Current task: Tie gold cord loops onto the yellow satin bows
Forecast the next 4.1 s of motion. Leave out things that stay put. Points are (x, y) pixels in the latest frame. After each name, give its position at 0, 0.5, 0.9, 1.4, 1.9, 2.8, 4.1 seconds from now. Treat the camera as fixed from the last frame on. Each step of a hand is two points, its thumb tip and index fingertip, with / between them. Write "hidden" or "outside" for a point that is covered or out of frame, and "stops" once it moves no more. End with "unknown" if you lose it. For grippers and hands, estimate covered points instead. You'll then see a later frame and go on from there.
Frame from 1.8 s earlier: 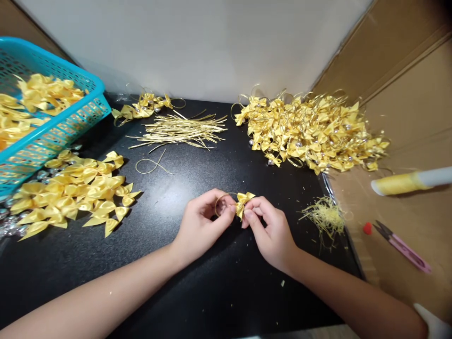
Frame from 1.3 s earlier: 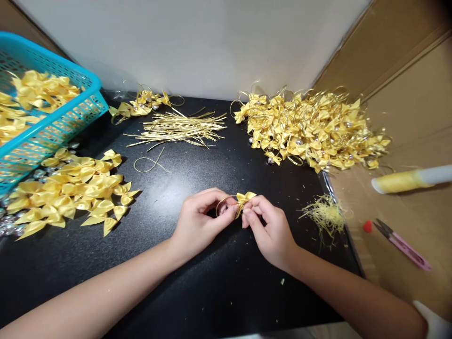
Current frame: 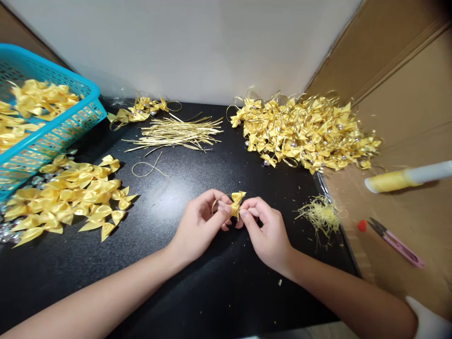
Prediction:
yellow satin bow with gold cord: (236, 203) (237, 201) (237, 202) (236, 203) (238, 203) (236, 206) (238, 213)
left hand: (237, 207)/(232, 209) (241, 208)/(236, 218) (240, 210)/(230, 218) (240, 210)/(229, 217) (237, 214)/(232, 219) (239, 209)/(230, 214) (239, 214)/(230, 219)
right hand: (242, 211)/(241, 217) (244, 210)/(242, 215) (243, 210)/(240, 215) (244, 207)/(239, 214) (242, 210)/(237, 210) (261, 193)/(258, 191) (337, 163)/(327, 161)

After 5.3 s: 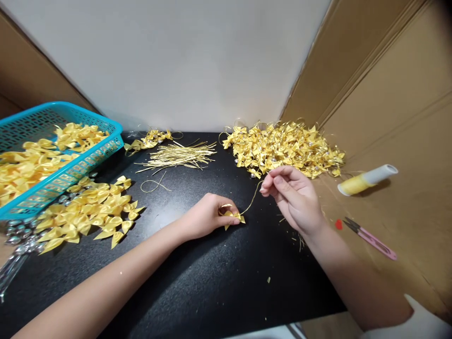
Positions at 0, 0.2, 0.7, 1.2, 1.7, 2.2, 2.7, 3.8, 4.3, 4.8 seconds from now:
yellow satin bow with gold cord: (234, 218) (233, 217) (234, 206) (233, 207) (238, 213) (232, 216) (233, 218) (232, 222) (235, 215) (240, 215)
left hand: (241, 222)/(238, 222) (243, 222)/(238, 218) (239, 207)/(233, 178) (224, 171)/(221, 189) (247, 206)/(248, 209) (240, 200)/(242, 211) (239, 203)/(242, 214) (236, 210)/(235, 225) (238, 207)/(241, 215) (235, 204)/(235, 198)
right hand: (272, 178)/(269, 177) (267, 179)/(265, 178) (263, 178)/(261, 177) (252, 189)/(249, 189) (243, 198)/(235, 196) (240, 199)/(236, 197) (241, 199)/(238, 204) (242, 198)/(237, 199) (244, 200)/(241, 200) (242, 199)/(241, 203)

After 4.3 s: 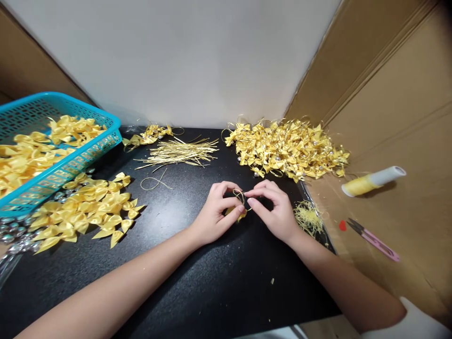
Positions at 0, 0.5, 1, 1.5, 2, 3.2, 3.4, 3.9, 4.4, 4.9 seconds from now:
left hand: (243, 207)/(244, 215) (240, 204)/(239, 198) (239, 203)/(242, 202) (245, 198)/(248, 194) (250, 206)/(249, 205) (249, 209)/(244, 212) (249, 212)/(244, 213) (251, 199)/(252, 200) (253, 209)/(254, 200) (254, 213)/(256, 202)
right hand: (249, 200)/(246, 199) (247, 199)/(245, 202) (256, 189)/(253, 195) (257, 187)/(255, 192) (260, 183)/(256, 187) (267, 174)/(264, 178) (272, 171)/(268, 175) stops

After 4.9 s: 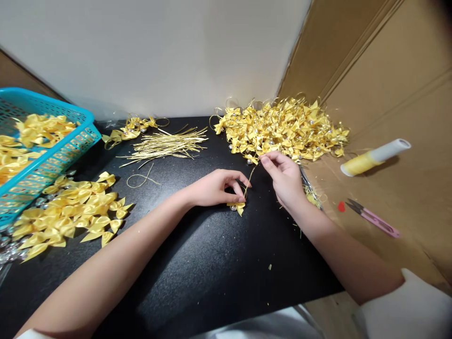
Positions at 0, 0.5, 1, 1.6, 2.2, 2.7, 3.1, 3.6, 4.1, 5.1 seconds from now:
left hand: (247, 202)/(250, 191) (239, 198)/(242, 187) (237, 201)/(242, 190) (236, 201)/(242, 191) (235, 202)/(228, 193) (234, 204)/(230, 195) (233, 204)/(230, 196) (235, 201)/(232, 194) (235, 204)/(234, 197) (237, 206)/(234, 195)
right hand: (261, 156)/(258, 161) (268, 152)/(264, 156) (270, 151)/(266, 155) (256, 166)/(258, 172) (239, 194)/(240, 197) (240, 190)/(242, 196) stops

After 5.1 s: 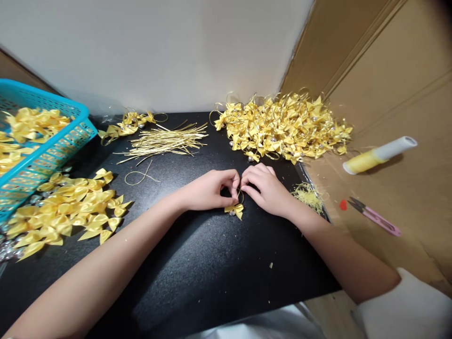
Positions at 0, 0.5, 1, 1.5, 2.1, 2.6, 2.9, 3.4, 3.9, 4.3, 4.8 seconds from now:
left hand: (239, 204)/(235, 193) (236, 204)/(235, 196) (239, 201)/(235, 187) (236, 205)/(235, 191) (236, 203)/(236, 192) (234, 207)/(237, 194) (232, 209)/(236, 194) (231, 211)/(234, 197) (233, 212)/(237, 199) (237, 200)/(235, 196) (243, 196)/(240, 197)

